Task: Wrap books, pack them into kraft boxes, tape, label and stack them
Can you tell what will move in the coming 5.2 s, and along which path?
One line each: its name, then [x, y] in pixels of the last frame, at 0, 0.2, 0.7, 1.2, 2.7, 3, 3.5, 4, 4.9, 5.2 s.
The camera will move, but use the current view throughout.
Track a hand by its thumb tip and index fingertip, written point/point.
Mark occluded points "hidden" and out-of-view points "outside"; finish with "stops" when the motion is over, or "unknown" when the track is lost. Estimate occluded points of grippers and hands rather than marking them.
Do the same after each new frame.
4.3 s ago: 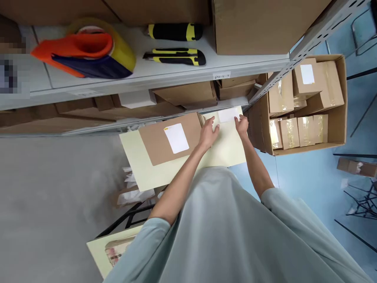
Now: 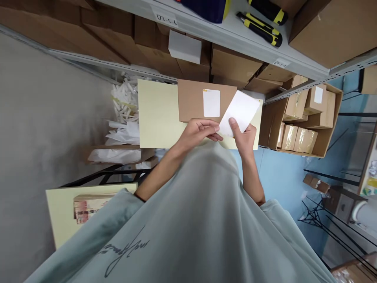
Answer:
white label with yellow mark: [239, 113] [236, 110] [226, 105] [226, 103] [187, 127] [189, 121] [196, 118] [207, 121] [211, 125] [216, 116]
left hand: [227, 128]/[221, 131] [217, 131]/[213, 132] [205, 130]/[202, 130] [214, 130]/[210, 131] unknown
right hand: [228, 117]/[229, 130] [225, 114]/[228, 130] [214, 111]/[222, 127] [216, 111]/[218, 122] [193, 129]/[196, 134] [195, 128]/[197, 133] [202, 140]/[201, 141] [224, 127]/[222, 129] [219, 126]/[223, 131] [222, 118]/[225, 124]

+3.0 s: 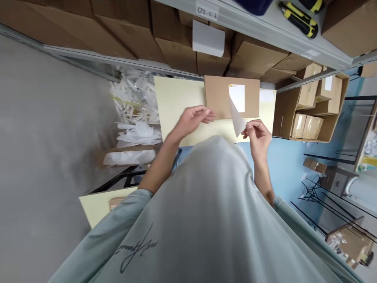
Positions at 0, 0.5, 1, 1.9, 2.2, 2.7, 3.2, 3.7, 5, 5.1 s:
white label with yellow mark: [237, 118] [238, 115] [247, 116] [253, 120] [255, 111] [246, 99] [238, 95] [238, 96] stops
left hand: [210, 107]/[206, 111] [239, 108]/[233, 110] [247, 112]/[235, 113] [255, 120]/[242, 112] [248, 112]/[239, 113] [241, 98]/[232, 101] [234, 94]/[227, 97] [234, 96]/[227, 99] [236, 99]/[225, 92] [235, 97]/[224, 88]
right hand: [247, 125]/[245, 129] [242, 134]/[239, 135] [261, 121]/[256, 123] [260, 121]/[260, 124] [261, 113]/[261, 118] [251, 97]/[250, 101] [242, 91]/[242, 96] [240, 94]/[241, 98] [239, 97]/[240, 96] [241, 95]/[241, 90]

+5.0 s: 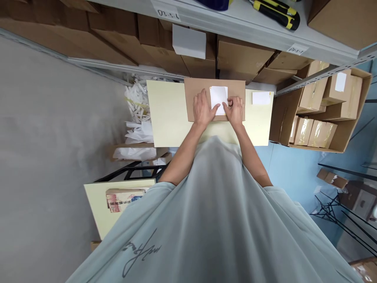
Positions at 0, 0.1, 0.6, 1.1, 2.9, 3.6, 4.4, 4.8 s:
taped kraft box: [215, 100] [215, 100] [215, 100] [215, 100] [211, 130] [282, 141] [362, 153] [362, 144]
white label with yellow mark: [219, 101] [219, 100] [218, 101] [218, 101] hidden [296, 128] hidden hidden
left hand: [220, 102]/[209, 94] [217, 99]/[208, 89] [214, 103]/[212, 91] [215, 109]/[214, 94] [190, 127]/[187, 123] [283, 149]/[268, 134] [367, 147]/outside [367, 134]/[372, 126]
right hand: [224, 99]/[226, 98] [225, 97]/[227, 92] stops

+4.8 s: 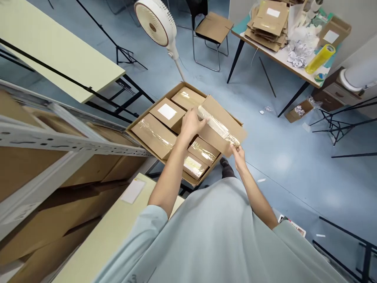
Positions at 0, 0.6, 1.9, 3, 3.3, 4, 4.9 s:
taped kraft box: [219, 126] [226, 109] [222, 99] [213, 118] [215, 120] [214, 122] [212, 139]
white label with yellow mark: hidden hidden hidden [210, 111] [211, 113] [215, 119] [216, 132]
left hand: [208, 119]/[203, 109] [214, 100]/[211, 98] unknown
right hand: [231, 144]/[232, 142] [235, 123]/[237, 121] [230, 116]/[236, 110] [236, 116]/[238, 114] [235, 106]/[234, 113] [233, 115]/[235, 116] outside

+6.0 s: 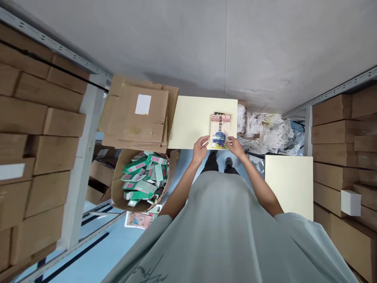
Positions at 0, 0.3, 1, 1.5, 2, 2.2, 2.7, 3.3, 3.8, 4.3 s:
book with pink and blue cover: [220, 131] [221, 136] [224, 139] [282, 177] [316, 221] [314, 219] [322, 219] [321, 219] [341, 224] [317, 215]
left hand: [208, 146]/[210, 137] [213, 137]/[213, 134] [217, 138]/[216, 137] [286, 188]/[286, 176] [334, 249]/[331, 231] [343, 252]/[334, 231] [345, 252]/[343, 240] [368, 243]/[348, 229] [365, 251]/[358, 241] [363, 232]/[344, 215]
right hand: [226, 143]/[226, 139] [222, 139]/[226, 135] [229, 142]/[230, 145] [296, 213]/[293, 209] [337, 277]/[328, 266] [338, 272]/[328, 260] [360, 251]/[345, 242] [376, 269]/[354, 250] outside/[368, 242] outside/[355, 247]

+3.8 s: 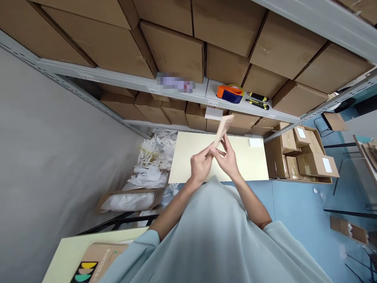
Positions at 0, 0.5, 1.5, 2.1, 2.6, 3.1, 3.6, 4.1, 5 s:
book with pink and blue cover: [223, 130] [220, 145] [225, 144] [221, 147] [221, 152] [215, 149] [225, 143] [228, 146] [193, 148]
left hand: [216, 149]/[217, 144] [203, 148]/[203, 142] [218, 156]/[213, 146] [216, 152]/[215, 150] [208, 151]/[202, 144] [205, 146]/[205, 146] [211, 150]/[206, 149] [218, 147]/[213, 148] [185, 160]/[184, 151]
right hand: [212, 148]/[218, 135] [228, 146]/[223, 145] [227, 147]/[227, 154] [228, 148]/[230, 144] [227, 150]/[225, 149] [228, 151]/[224, 148] [238, 146]/[237, 133] [247, 144]/[234, 153] [196, 150]/[198, 147]

